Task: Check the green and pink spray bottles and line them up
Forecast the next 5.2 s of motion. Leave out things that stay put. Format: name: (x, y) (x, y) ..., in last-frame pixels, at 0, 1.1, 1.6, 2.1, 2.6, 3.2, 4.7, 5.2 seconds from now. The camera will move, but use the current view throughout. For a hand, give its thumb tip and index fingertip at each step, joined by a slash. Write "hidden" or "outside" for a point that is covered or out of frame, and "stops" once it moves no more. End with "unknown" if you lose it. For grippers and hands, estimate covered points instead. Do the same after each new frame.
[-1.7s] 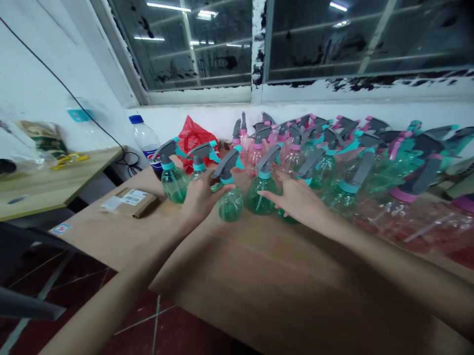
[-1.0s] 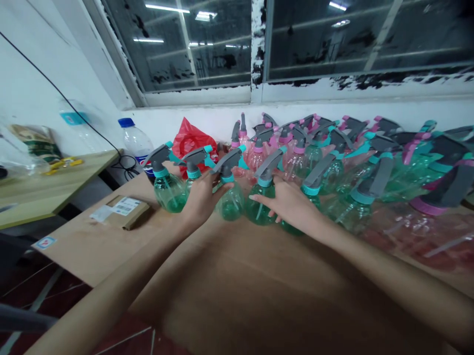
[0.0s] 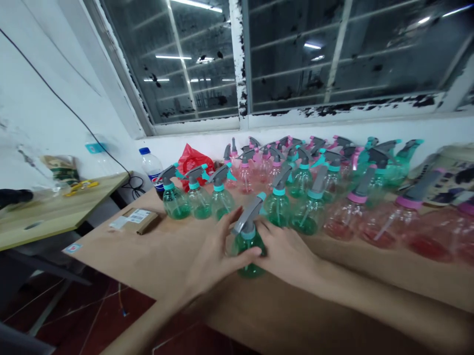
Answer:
green spray bottle with grey trigger head: (250, 247) (361, 252) (355, 250) (352, 250) (358, 247) (358, 247) (359, 243) (358, 242)
left hand: (257, 250)/(243, 208) (367, 242)/(398, 233) (365, 245)/(376, 243) (354, 244)/(376, 235) (364, 241)/(379, 235) (365, 241)/(382, 234) (363, 236)/(380, 227) (363, 233)/(378, 225)
right hand: (248, 249)/(250, 228) (368, 277)/(351, 252) (367, 278)/(349, 254) (368, 278)/(350, 256) (369, 278)/(350, 257) (368, 277)/(350, 258) (370, 274)/(351, 258) (371, 274)/(352, 257)

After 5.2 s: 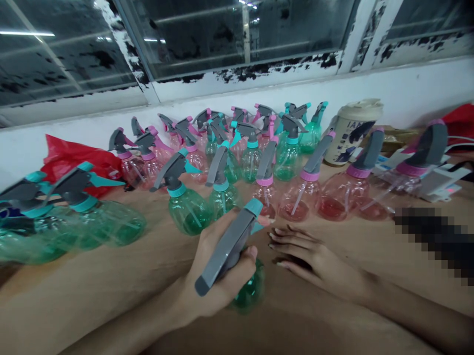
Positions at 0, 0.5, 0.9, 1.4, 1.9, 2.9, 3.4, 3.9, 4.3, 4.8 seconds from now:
green spray bottle with grey trigger head: (241, 272) (241, 272) (241, 272) (241, 271) (240, 272) (239, 273) (239, 274) (241, 270) (239, 272) (194, 275)
right hand: (285, 267)/(269, 252) (285, 267)/(270, 254) (285, 267)/(270, 253) (285, 267)/(271, 252) (284, 267)/(270, 252) (284, 267)/(270, 251) (284, 267)/(271, 252) (284, 267)/(270, 250) (284, 267)/(268, 249) (261, 266)/(254, 250)

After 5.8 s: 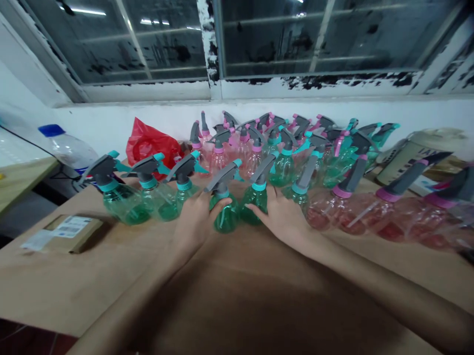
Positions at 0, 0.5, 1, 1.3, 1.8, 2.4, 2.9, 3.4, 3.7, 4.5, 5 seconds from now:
green spray bottle with grey trigger head: (223, 207) (223, 198) (220, 191) stops
green spray bottle with grey trigger head: (256, 200) (257, 199) (255, 212) (270, 238) (350, 283) (351, 273) (349, 277) (355, 278) (360, 287) (359, 292) (360, 296)
left hand: (229, 199)/(221, 196) (225, 189)/(220, 187) (218, 213)/(210, 197) (274, 247)/(261, 210) (398, 272)/(376, 228) (366, 255)/(376, 248) (365, 257)/(373, 238) (365, 259)/(383, 241) (373, 267)/(387, 257) (369, 274)/(387, 251) (374, 279)/(382, 249)
right hand: (251, 204)/(266, 186) (252, 202)/(267, 189) (253, 218)/(266, 203) (275, 249)/(281, 225) (349, 306)/(351, 275) (392, 307)/(374, 266) (374, 292)/(367, 260) stops

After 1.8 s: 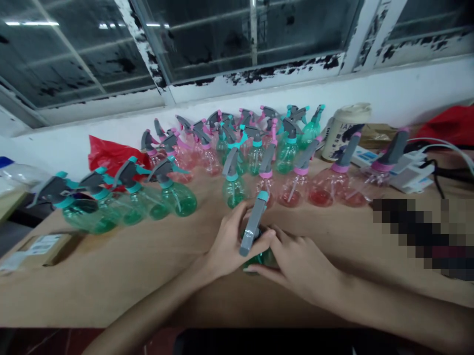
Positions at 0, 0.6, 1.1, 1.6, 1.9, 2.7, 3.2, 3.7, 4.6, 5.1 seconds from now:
green spray bottle with grey trigger head: (256, 248) (254, 241) (253, 244) (254, 243) (253, 249) (251, 252) (247, 255) (247, 256) (255, 250) (254, 250)
left hand: (271, 233)/(266, 203) (260, 225)/(266, 219) (258, 227)/(266, 212) (259, 228)/(269, 213) (261, 233)/(269, 224) (257, 239)/(269, 219) (257, 242)/(262, 219) (258, 239)/(262, 232) (264, 238)/(267, 214) (265, 238)/(275, 217)
right hand: (250, 265)/(261, 243) (300, 261)/(293, 232) (296, 252)/(295, 229) stops

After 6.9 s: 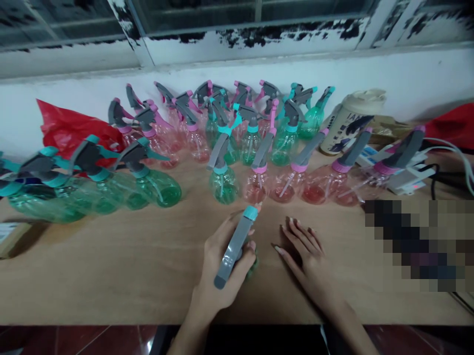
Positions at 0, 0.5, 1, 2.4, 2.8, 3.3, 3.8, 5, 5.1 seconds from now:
green spray bottle with grey trigger head: (241, 257) (242, 258) (240, 260) (241, 260) (238, 258) (238, 261) (195, 263) (186, 187) (186, 187)
green spray bottle with grey trigger head: (222, 181) (222, 181) (222, 181) (222, 181) (222, 181) (222, 181) (222, 181) (222, 209) (221, 210)
left hand: (250, 243)/(259, 219) (251, 245)/(262, 231) (250, 248)/(262, 225) (250, 248)/(262, 235) (261, 256)/(248, 212) (249, 277)/(238, 227) (186, 272)/(183, 258) (181, 180)/(174, 170) (181, 181)/(176, 171)
right hand: (281, 251)/(284, 228) (282, 252)/(284, 227) (281, 253)/(284, 228) (281, 252)/(284, 228) (282, 253)/(284, 228) (281, 251)/(279, 226) (235, 206)/(238, 187) (209, 211)/(226, 189) (209, 213)/(225, 191)

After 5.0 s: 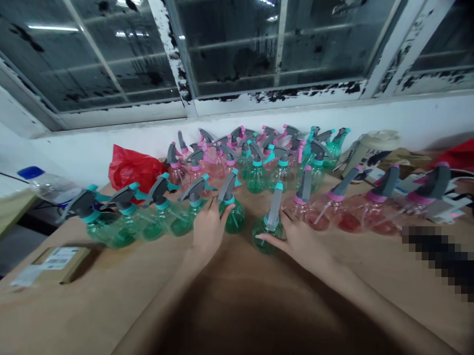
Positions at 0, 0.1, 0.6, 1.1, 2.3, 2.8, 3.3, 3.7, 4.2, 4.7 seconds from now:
green spray bottle with grey trigger head: (269, 233) (269, 234) (269, 245) (295, 262) (295, 247) stops
left hand: (232, 205)/(224, 197) (233, 206)/(226, 197) (252, 252)/(242, 223) (313, 252)/(311, 236) (301, 233)/(312, 218) (302, 237)/(314, 217) (304, 235)/(319, 222) (302, 236)/(314, 225) stops
right hand: (261, 234)/(270, 214) (262, 236)/(270, 216) (262, 251)/(272, 226) (280, 276)/(291, 252) (314, 272)/(303, 250) (317, 270)/(302, 249) stops

